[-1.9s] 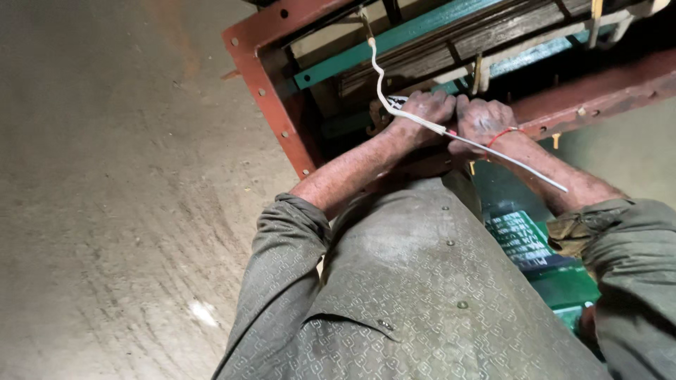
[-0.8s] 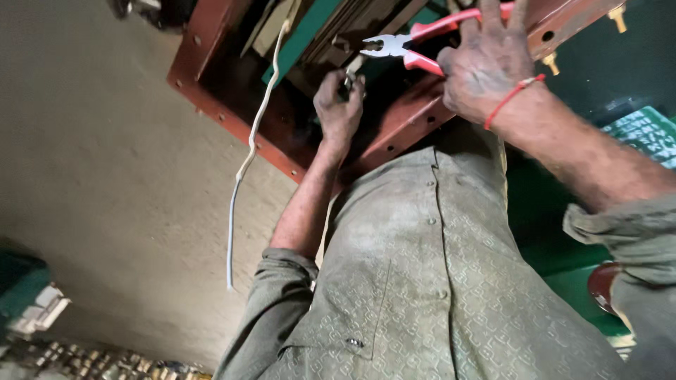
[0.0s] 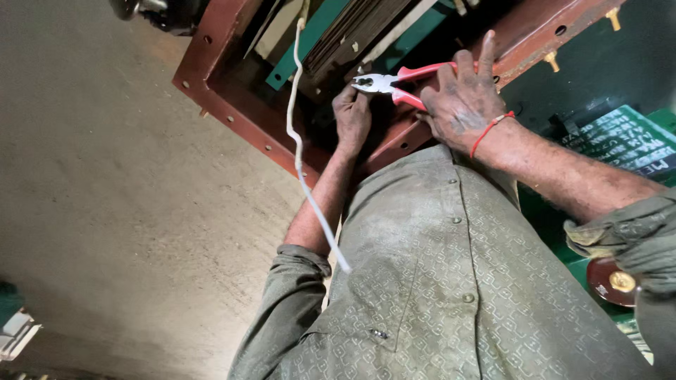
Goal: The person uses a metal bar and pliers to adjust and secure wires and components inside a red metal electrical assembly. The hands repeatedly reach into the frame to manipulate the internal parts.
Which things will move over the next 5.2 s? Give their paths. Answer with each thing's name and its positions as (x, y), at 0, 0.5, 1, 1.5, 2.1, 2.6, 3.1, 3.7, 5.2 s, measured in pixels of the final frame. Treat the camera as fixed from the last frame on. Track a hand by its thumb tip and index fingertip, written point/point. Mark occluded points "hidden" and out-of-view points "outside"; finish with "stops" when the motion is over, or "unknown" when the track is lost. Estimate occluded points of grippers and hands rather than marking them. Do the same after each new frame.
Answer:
red-handled pliers: (401, 85) (398, 83) (395, 87) (395, 96) (393, 90) (410, 85) (404, 94) (477, 72) (404, 137)
tape-wrapped lead wire with looped end: (357, 80) hidden hidden hidden hidden hidden hidden (367, 74) (365, 113)
left hand: (368, 86)/(375, 81) (374, 81)/(378, 70) (384, 93)/(391, 100) (395, 68)/(392, 85) (376, 108)/(360, 104) (388, 92)/(387, 85) (402, 92)/(398, 91) (372, 90)/(365, 70) (440, 155)/(422, 108)
right hand: (431, 116)/(441, 103) (427, 106)/(440, 99) (427, 119)/(434, 71) (427, 120)/(433, 83) (427, 119)/(429, 91) (424, 131)/(451, 79) (431, 130)/(437, 84) (503, 120)/(507, 55) (440, 151)/(419, 125)

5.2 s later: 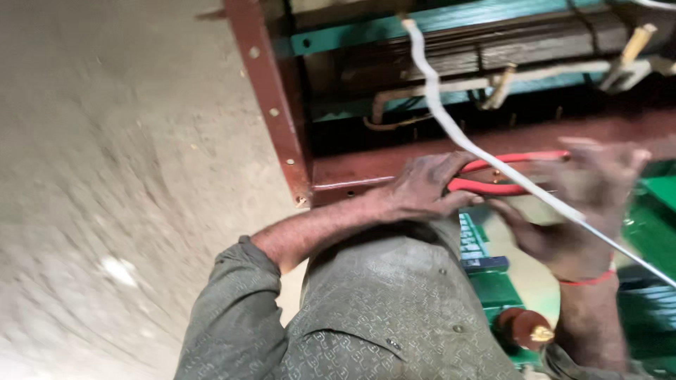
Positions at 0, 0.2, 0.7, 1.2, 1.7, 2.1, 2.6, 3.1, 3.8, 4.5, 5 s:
red-handled pliers: (465, 175) (465, 170) (438, 129) (426, 111) (411, 130) (410, 120) (401, 119) (393, 115) (384, 118) (379, 100) (351, 97)
tape-wrapped lead wire with looped end: (393, 125) (393, 125) (393, 125) (387, 129) (383, 138) (390, 136) hidden hidden (356, 111) (347, 101) (326, 91)
left hand: (475, 208)/(483, 159) (486, 208)/(478, 141) (387, 158)/(371, 119) (403, 170)/(388, 140) (399, 165)/(388, 150) (402, 174)/(392, 149) (376, 145)/(378, 97) (385, 143)/(390, 104) (385, 141)/(386, 123) (372, 129)/(357, 109) (363, 141)/(341, 119)
right hand: (506, 208)/(531, 179) (509, 156)/(533, 134) (462, 144)/(490, 112) (436, 156)/(468, 98) (417, 170)/(432, 121) (418, 157)/(426, 111) (427, 154)/(430, 115) (424, 144)/(419, 111) (421, 133)/(408, 111) (416, 136)/(409, 152) (363, 146)/(350, 137)

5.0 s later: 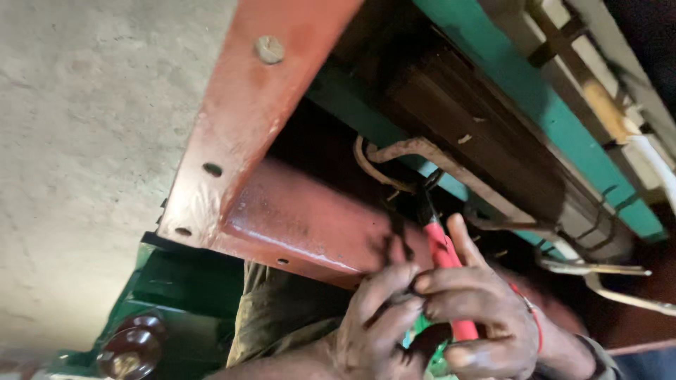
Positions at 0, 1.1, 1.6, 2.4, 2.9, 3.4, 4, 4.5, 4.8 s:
red-handled pliers: (438, 241) (433, 266) (423, 266) (464, 276) (449, 265) (424, 253) (434, 239) (447, 248) (473, 211)
tape-wrapped lead wire with looped end: (393, 183) (406, 215) (408, 217) (434, 195) (430, 188) hidden hidden hidden hidden
left hand: (439, 337)/(431, 296) (410, 329)/(407, 333) (439, 309)/(444, 306) (458, 283)/(468, 274) (432, 281)/(487, 259) (413, 266)/(437, 254) (397, 276)/(431, 242) (403, 269)/(434, 233) (409, 250)/(432, 200)
right hand: (448, 363)/(445, 351) (503, 359)/(505, 354) (466, 371)/(464, 366) (476, 331)/(448, 326) (453, 319)/(437, 315) (406, 293)/(441, 294) (449, 279)/(496, 258) (458, 271)/(527, 244) (438, 242)/(513, 227)

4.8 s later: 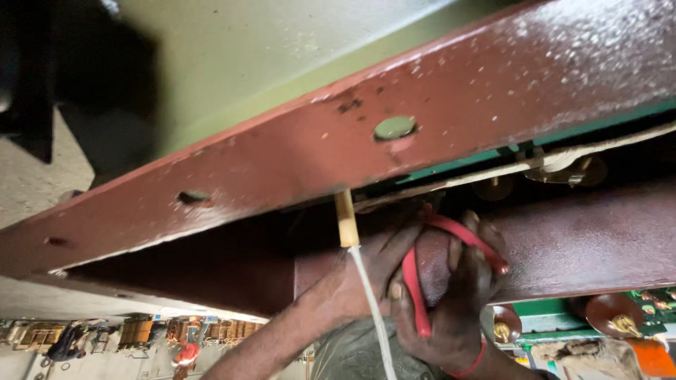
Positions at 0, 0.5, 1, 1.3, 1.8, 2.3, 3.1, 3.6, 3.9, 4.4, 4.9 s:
red-handled pliers: (425, 237) (496, 268) (466, 272) (456, 267) (467, 282) (468, 314) (390, 264) (390, 258) (394, 252) (394, 247) (389, 247)
tape-wrapped lead wire with looped end: hidden hidden hidden hidden (388, 216) (394, 237) (367, 215) (353, 225) (361, 215) stops
left hand: (417, 277)/(423, 218) (395, 261)/(405, 226) (402, 247)/(406, 219) (404, 244)/(407, 220) (400, 241)/(400, 223) (393, 275)/(388, 258) (401, 325)/(379, 322) (398, 316)/(390, 306) (389, 320)/(383, 302) (396, 311)/(388, 299) (399, 315)/(393, 295)
right hand: (402, 280)/(473, 244) (488, 331)/(576, 284) (499, 324)/(548, 314) (487, 301)/(491, 288) (486, 304)/(480, 294) (485, 378)/outside (370, 354)/(401, 362) (361, 368)/(385, 345) (369, 341)/(390, 336) (355, 348)/(376, 337) (351, 352)/(398, 304)

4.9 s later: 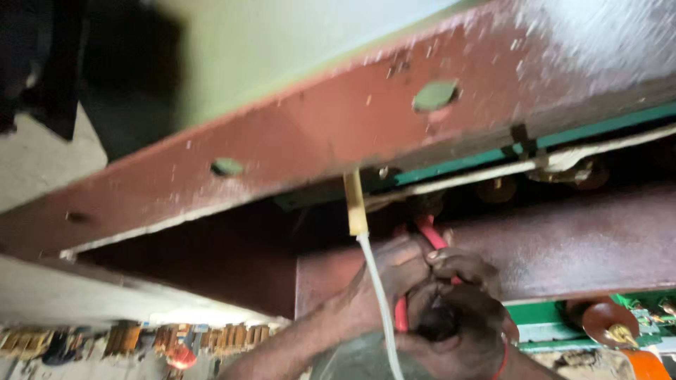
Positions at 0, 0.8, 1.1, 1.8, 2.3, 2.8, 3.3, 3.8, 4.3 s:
red-handled pliers: (417, 234) (440, 230) (503, 317) (481, 246) (486, 249) (499, 240) (480, 233) (506, 272) (485, 238)
left hand: (426, 305)/(420, 285) (412, 290)/(417, 259) (483, 308)/(494, 266) (415, 254)/(412, 226) (424, 246)/(418, 218) (426, 244)/(419, 217) (429, 240)/(419, 213) (432, 237)/(423, 213) (437, 240)/(427, 213)
right hand: (383, 339)/(435, 285) (423, 286)/(524, 220) (461, 271)/(534, 236) (516, 281)/(543, 268) (515, 259)/(538, 253) (505, 267)/(525, 259) (528, 291)/(535, 290) (532, 338)/(548, 344) (508, 271)/(543, 271)

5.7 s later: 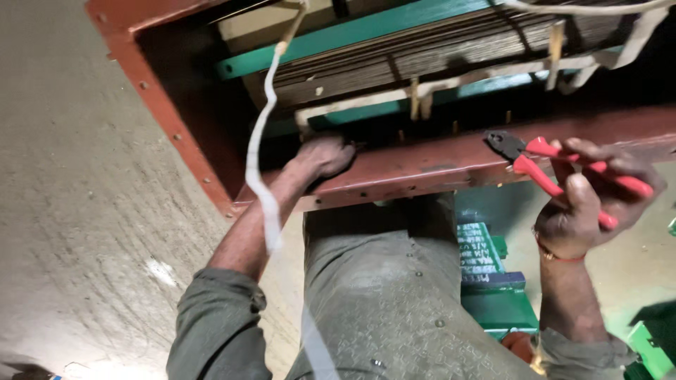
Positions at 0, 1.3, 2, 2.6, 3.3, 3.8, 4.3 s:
red-handled pliers: (533, 158) (531, 170) (547, 153) (553, 149) (471, 134) (446, 124) (444, 121)
tape-wrapped lead wire with looped end: (330, 142) (314, 136) (308, 143) (308, 143) (308, 143) hidden hidden
tape-wrapped lead wire with brown end: (417, 100) (417, 100) (415, 121) (412, 127) (415, 128) hidden hidden
left hand: (352, 149)/(341, 154) (338, 122)/(337, 113) (406, 122)/(403, 123) (397, 145)/(394, 146) (393, 140)/(395, 131) (404, 147)/(410, 136) (389, 141)/(404, 120)
right hand: (579, 181)/(616, 170) (603, 204)/(614, 179) (611, 168)/(631, 143) (598, 168)/(614, 147) (510, 151)/(537, 87) (473, 135)/(502, 80) (483, 142)/(529, 71)

